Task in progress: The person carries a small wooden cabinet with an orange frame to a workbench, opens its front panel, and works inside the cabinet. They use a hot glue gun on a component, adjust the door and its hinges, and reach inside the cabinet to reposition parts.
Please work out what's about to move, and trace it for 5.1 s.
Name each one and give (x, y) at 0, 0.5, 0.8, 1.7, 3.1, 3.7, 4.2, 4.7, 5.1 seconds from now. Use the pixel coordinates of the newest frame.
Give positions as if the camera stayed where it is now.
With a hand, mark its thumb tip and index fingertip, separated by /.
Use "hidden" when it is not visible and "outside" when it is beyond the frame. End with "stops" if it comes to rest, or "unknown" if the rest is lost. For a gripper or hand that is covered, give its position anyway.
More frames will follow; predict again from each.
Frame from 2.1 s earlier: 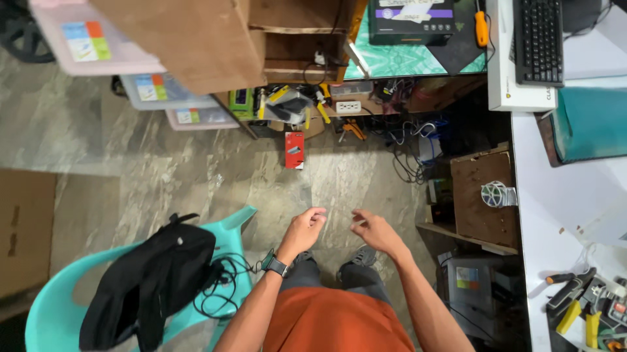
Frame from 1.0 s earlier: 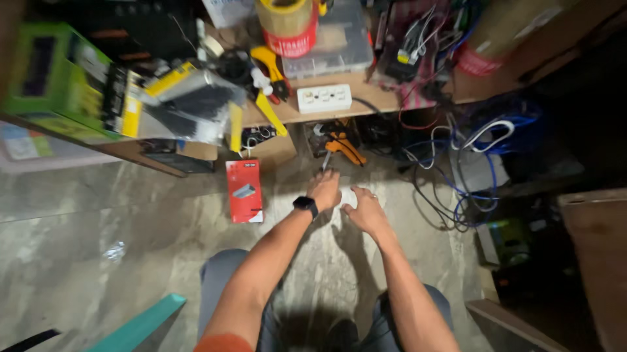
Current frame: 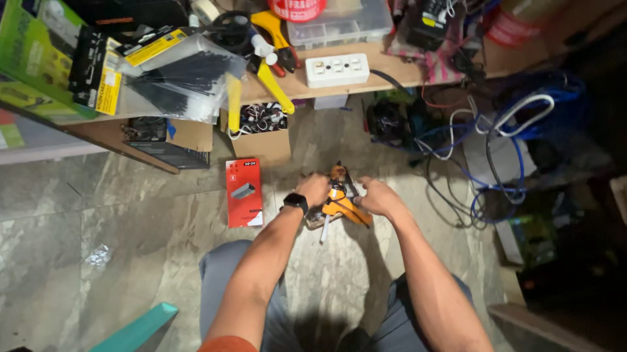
orange hot glue gun: (340, 202) (330, 192) (341, 196) (354, 162) (369, 169) (366, 153) (376, 157) (375, 153) (376, 172)
small glue-stained cardboard tray: (324, 209) (315, 226) stops
black power cord with white plug adapter: hidden hidden hidden hidden (296, 182) hidden hidden (290, 170) (295, 198)
left hand: (329, 189)/(326, 184) (333, 169)/(335, 169) (294, 146)/(297, 144) (330, 186)/(322, 168) (303, 142)/(305, 141) (346, 175)/(346, 179) (330, 152)/(332, 165) (347, 193)/(353, 165) (281, 119)/(300, 111)
right hand: (357, 201)/(361, 179) (343, 193)/(344, 181) (374, 192)/(379, 183) (382, 141)/(384, 143) (401, 133)/(388, 128) (411, 128)/(401, 123) (409, 129)/(406, 124) (426, 127)/(410, 125) (415, 129)/(402, 126)

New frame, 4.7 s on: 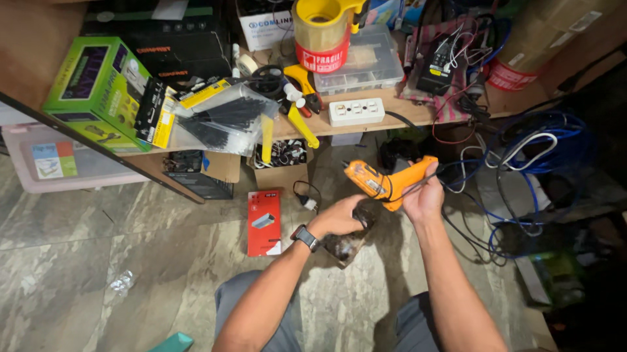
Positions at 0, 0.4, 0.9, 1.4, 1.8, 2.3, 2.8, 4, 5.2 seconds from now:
orange hot glue gun: (390, 186) (392, 203) (394, 205) (392, 189) (363, 218) (360, 220) (355, 222) stops
black power cord with white plug adapter: (309, 202) (313, 229) (313, 232) (339, 249) (329, 194) (342, 195) (344, 191) (333, 193) (373, 183)
left hand: (363, 225)/(369, 198) (303, 154)/(319, 148) (339, 186)/(354, 184) (347, 251)/(359, 252) (328, 168)/(347, 161) (341, 171)/(351, 174) (344, 189)/(351, 160) (329, 164)/(331, 172) (354, 208)/(359, 202)
right hand: (437, 163)/(422, 161) (427, 165)/(415, 162) (415, 169)/(409, 171) (427, 167)/(424, 167) (384, 194)/(392, 195) (336, 215)/(332, 217) (350, 195)/(340, 188) (330, 213)/(331, 198) (374, 187)/(370, 175)

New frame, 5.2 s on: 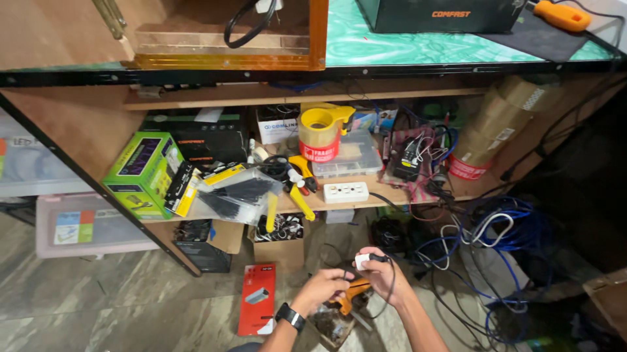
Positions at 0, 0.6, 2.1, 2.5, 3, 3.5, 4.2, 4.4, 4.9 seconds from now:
orange hot glue gun: (351, 295) (351, 295) (332, 288) (349, 291) (346, 292) (335, 291) (331, 293) (328, 285) (327, 287)
black power cord with white plug adapter: (365, 261) (357, 266) (364, 181) (366, 184) (361, 182) stops
left hand: (347, 284)/(352, 278) (350, 272)/(350, 273) (362, 305)/(368, 299) (343, 287)/(355, 276) (324, 282)/(328, 272) (322, 324)/(322, 324) (310, 266)/(304, 263) (305, 251)/(303, 257) (306, 252)/(306, 259)
right hand: (365, 262)/(361, 251) (359, 261)/(357, 256) (370, 188)/(372, 173) (371, 197)/(373, 182) (406, 251)/(400, 245) (343, 309)/(338, 290) (345, 301)/(339, 285) (347, 290)/(338, 275) (346, 289)/(340, 282)

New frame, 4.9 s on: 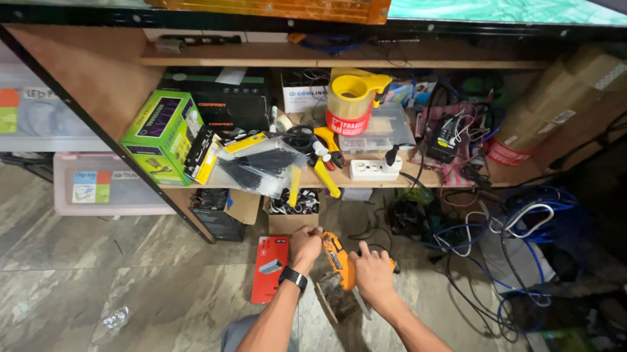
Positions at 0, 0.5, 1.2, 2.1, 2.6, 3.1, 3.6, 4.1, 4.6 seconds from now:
orange hot glue gun: (342, 264) (340, 267) (345, 269) (347, 288) (346, 283) (352, 285) stops
left hand: (321, 228)/(320, 234) (323, 233)/(317, 237) (328, 235)/(322, 240) (338, 232)/(334, 233) (338, 233)/(335, 233) (343, 240)/(344, 240) (348, 244)/(349, 246) stops
right hand: (361, 268)/(355, 260) (359, 271)/(353, 264) (362, 272)/(358, 264) (361, 297)/(360, 286) (357, 295)/(355, 279) (349, 265)/(348, 259) (354, 251)/(354, 244) (355, 250)/(355, 246) (357, 245)/(358, 243)

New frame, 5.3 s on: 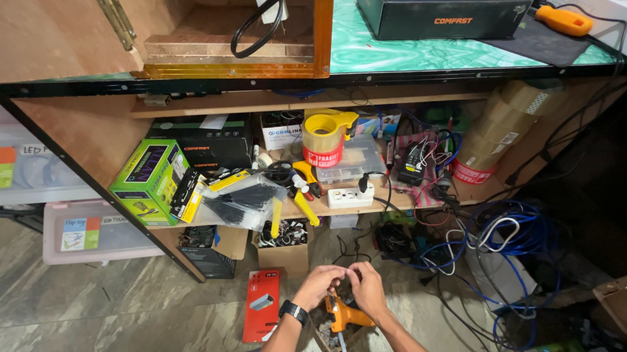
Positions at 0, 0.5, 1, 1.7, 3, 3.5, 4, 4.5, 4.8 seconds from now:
left hand: (341, 272)/(346, 273) (342, 272)/(347, 273) (342, 274)/(346, 276) (340, 273)/(340, 279) (339, 281)/(339, 288) (337, 280)/(337, 285) (342, 280)/(342, 288) (342, 277)/(339, 287) (335, 272)/(332, 280)
right hand: (349, 271)/(350, 270) (350, 273)/(350, 269) (349, 273)/(349, 271) (346, 275)/(346, 273) (337, 284)/(334, 278) (338, 286)/(337, 270) (340, 284)/(342, 275) (344, 278)/(343, 275) (347, 278)/(344, 281)

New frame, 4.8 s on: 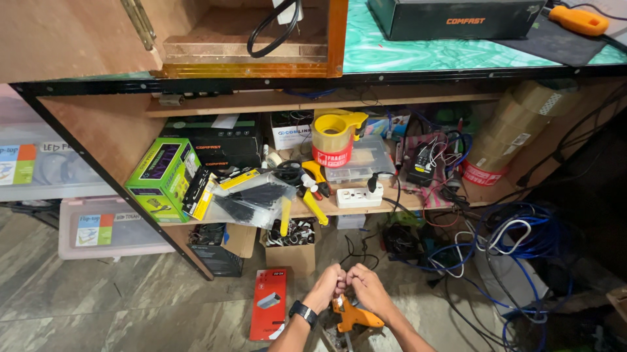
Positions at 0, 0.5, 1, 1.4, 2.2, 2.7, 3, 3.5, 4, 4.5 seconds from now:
clear bags of black cable ties: (250, 198) (250, 198) (250, 198) (250, 198) (250, 198) (250, 198) (250, 198) (250, 198) (245, 197) (234, 190)
left hand: (342, 273)/(339, 280) (342, 268)/(344, 269) (344, 264)/(349, 268) (343, 265)/(348, 266) (345, 270)/(348, 265) (350, 260)/(350, 268) (362, 244)/(365, 237) (345, 244)/(336, 216) (286, 240)/(285, 192) (267, 215)/(269, 177)
right hand: (354, 279)/(352, 282) (350, 273)/(349, 272) (352, 271)/(352, 268) (355, 270)/(353, 267) (354, 269)/(355, 266) (362, 257)/(362, 254) (389, 220)/(395, 207) (378, 223)/(384, 205) stops

